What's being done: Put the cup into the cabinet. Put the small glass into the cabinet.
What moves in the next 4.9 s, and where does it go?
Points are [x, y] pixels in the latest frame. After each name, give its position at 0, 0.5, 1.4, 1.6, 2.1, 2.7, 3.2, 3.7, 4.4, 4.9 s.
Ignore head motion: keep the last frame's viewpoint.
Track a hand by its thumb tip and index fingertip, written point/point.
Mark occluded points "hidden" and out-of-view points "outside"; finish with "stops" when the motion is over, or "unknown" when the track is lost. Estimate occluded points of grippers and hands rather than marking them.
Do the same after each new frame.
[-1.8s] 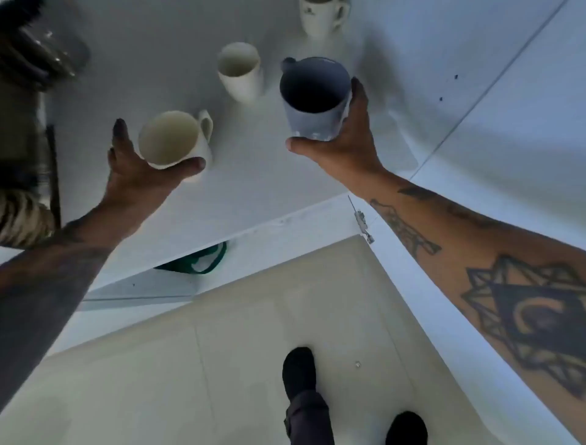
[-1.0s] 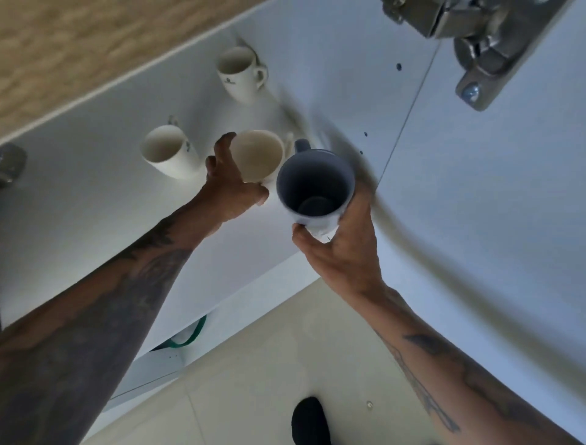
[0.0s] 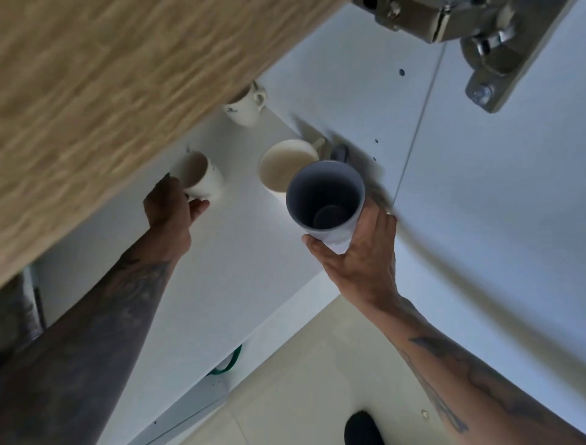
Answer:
blue-gray mug: [326, 203] [322, 191] [319, 191] [306, 203] stops
small white mug: [198, 175] [256, 129] [259, 122] [259, 122] hidden hidden hidden hidden hidden hidden
left hand: [176, 182]/[180, 173] [241, 134]/[249, 129] [208, 140]/[218, 151] [196, 182]/[214, 186] [49, 380]/[96, 352] unknown
right hand: [306, 238]/[349, 197] [300, 232]/[339, 194] [300, 233]/[338, 185] [308, 232]/[355, 181] [201, 310]/[242, 228] unknown

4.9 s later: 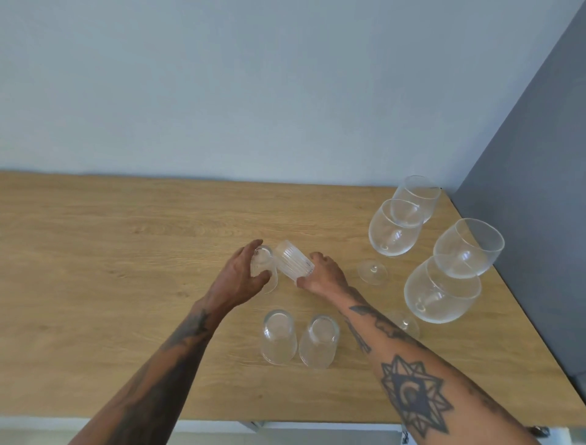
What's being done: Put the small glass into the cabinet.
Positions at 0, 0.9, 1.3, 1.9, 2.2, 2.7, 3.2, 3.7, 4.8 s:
small ribbed glass: [264, 269] [296, 295] stops
small ribbed glass: [293, 261] [313, 292] stops
wine glass: [392, 239] [392, 239] [387, 238] [375, 298] [381, 310] stops
wine glass: [413, 207] [413, 207] [413, 207] [413, 207] [413, 207] [416, 214] [377, 239] [378, 259] [374, 260]
wine glass: [463, 259] [463, 259] [463, 259] [463, 259] [463, 259] [463, 259] [414, 247] [409, 251] [421, 258]
left hand: [269, 273]/[259, 239] [307, 244]/[298, 222] [414, 228]/[394, 191] [404, 309]/[384, 251] [419, 299]/[389, 247] [447, 200]/[424, 166] [402, 226]/[388, 198] [400, 245]/[390, 216] [254, 325]/[254, 299]
right hand: [296, 280]/[313, 255] [333, 278]/[342, 238] [433, 299]/[476, 251] [449, 316]/[465, 263] [468, 314]/[486, 251] [479, 236]/[500, 209] [447, 226]/[441, 211] [438, 228]/[425, 214] [310, 301]/[309, 274]

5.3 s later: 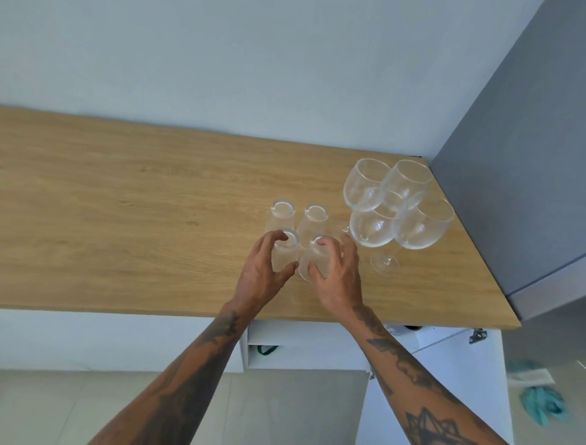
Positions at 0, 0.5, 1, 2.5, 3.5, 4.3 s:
small ribbed glass: [285, 252] [288, 263] [406, 276] [289, 288] hidden hidden
small ribbed glass: [315, 259] [335, 260] [479, 243] [308, 288] hidden hidden
left hand: [296, 265]/[286, 241] [306, 270]/[292, 244] [436, 282]/[429, 246] [294, 292]/[286, 281] [322, 362]/[321, 359] [295, 229]/[286, 205]
right hand: [310, 265]/[318, 243] [328, 271]/[338, 244] [477, 259]/[520, 214] [303, 295]/[312, 279] [330, 374]/[334, 352] [300, 232]/[316, 211]

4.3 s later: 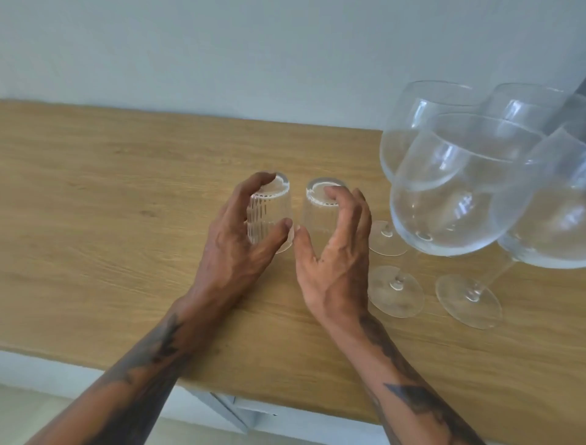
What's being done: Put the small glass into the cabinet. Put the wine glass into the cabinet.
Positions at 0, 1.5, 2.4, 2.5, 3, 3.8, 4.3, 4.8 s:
small ribbed glass: [270, 212] [289, 405] [300, 370] [301, 373] [317, 385] stops
small ribbed glass: [323, 211] [350, 402] [332, 367] [333, 370] [336, 379] stops
wine glass: [449, 211] [449, 211] [449, 211] [449, 211] [449, 211] [449, 211] [443, 217] outside
wine glass: [545, 225] [545, 225] [545, 225] [545, 225] [545, 225] [545, 225] [548, 230] outside
left hand: [288, 222]/[271, 176] [310, 421]/[287, 391] [306, 388]/[298, 351] [303, 394]/[293, 352] outside outside/[511, 8] [565, 237]/[443, 102] unknown
right hand: [298, 226]/[325, 188] [334, 433]/[355, 403] [323, 388]/[337, 357] [329, 394]/[342, 358] outside outside outside unknown

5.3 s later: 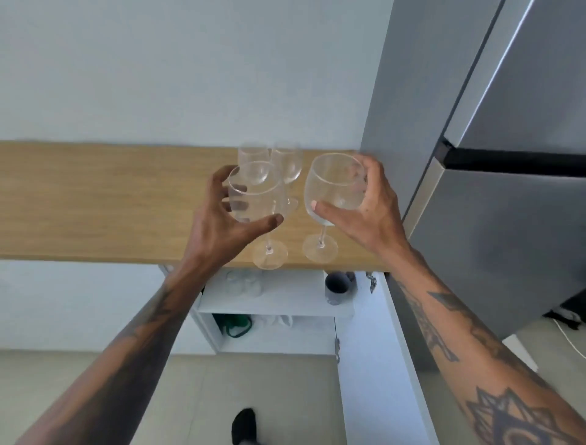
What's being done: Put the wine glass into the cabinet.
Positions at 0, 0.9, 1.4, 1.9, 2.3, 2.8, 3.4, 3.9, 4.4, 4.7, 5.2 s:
wine glass: [259, 207] [269, 288] [282, 258] [280, 259] hidden hidden hidden hidden hidden [280, 269] [280, 269]
wine glass: [332, 204] [310, 288] [301, 259] [304, 257] hidden hidden hidden hidden hidden [299, 266] [299, 266]
wine glass: [255, 172] [255, 172] [255, 172] [255, 172] [255, 172] [255, 172] [255, 173] [258, 199] [273, 314] [273, 304] [277, 281]
wine glass: [287, 172] [287, 172] [287, 172] [287, 172] [287, 172] [287, 172] [288, 171] [307, 199] [323, 315] [318, 302] [309, 279]
left hand: [282, 219]/[237, 165] [281, 299]/[258, 278] [289, 261]/[271, 249] [286, 269]/[264, 247] [265, 316]/[264, 306] [247, 186]/[236, 170] [268, 172]/[244, 142] [277, 204]/[243, 165] [292, 331]/[264, 289] [287, 315]/[263, 288] [289, 291]/[269, 269]
right hand: [315, 203]/[352, 157] [296, 297]/[318, 278] [294, 257]/[304, 251] [294, 257]/[315, 247] [287, 307]/[306, 284] [284, 197]/[299, 176] [272, 171]/[297, 141] [288, 201]/[324, 166] [302, 329]/[334, 291] [302, 312]/[328, 288] [299, 288]/[319, 269]

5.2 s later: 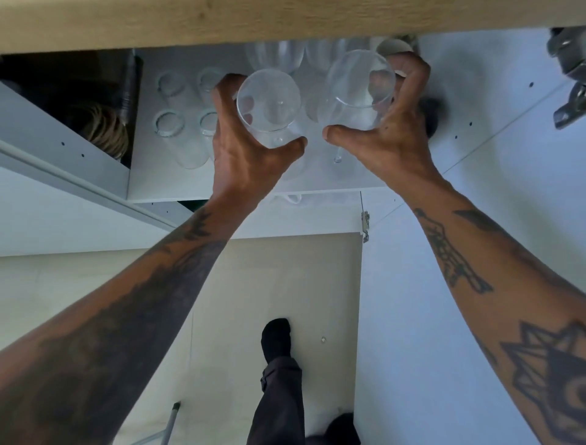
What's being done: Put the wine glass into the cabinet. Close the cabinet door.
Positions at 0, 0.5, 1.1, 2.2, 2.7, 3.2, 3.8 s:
blue-gray mug: [426, 119] [426, 119] [405, 131] [418, 125] [418, 125] hidden hidden
wine glass: [272, 117] [273, 100] [269, 121] [269, 121] [269, 121] hidden hidden
wine glass: [355, 106] [339, 99] [337, 116] [337, 116] [337, 116] hidden hidden
white cabinet door: [467, 303] [467, 303] [467, 303] [456, 230] [271, 266] [266, 215] [249, 192]
left hand: [306, 139]/[246, 84] [302, 118]/[243, 62] [328, 237]/[332, 224] outside/[382, 443] [71, 425]/[79, 335] [19, 315]/[38, 197] [15, 212]/outside
right hand: [330, 129]/[385, 70] [315, 117]/[366, 57] [381, 155]/[401, 94] [433, 383]/[453, 264] [224, 333]/[306, 173] [308, 221]/[286, 70] [269, 153]/[278, 40]

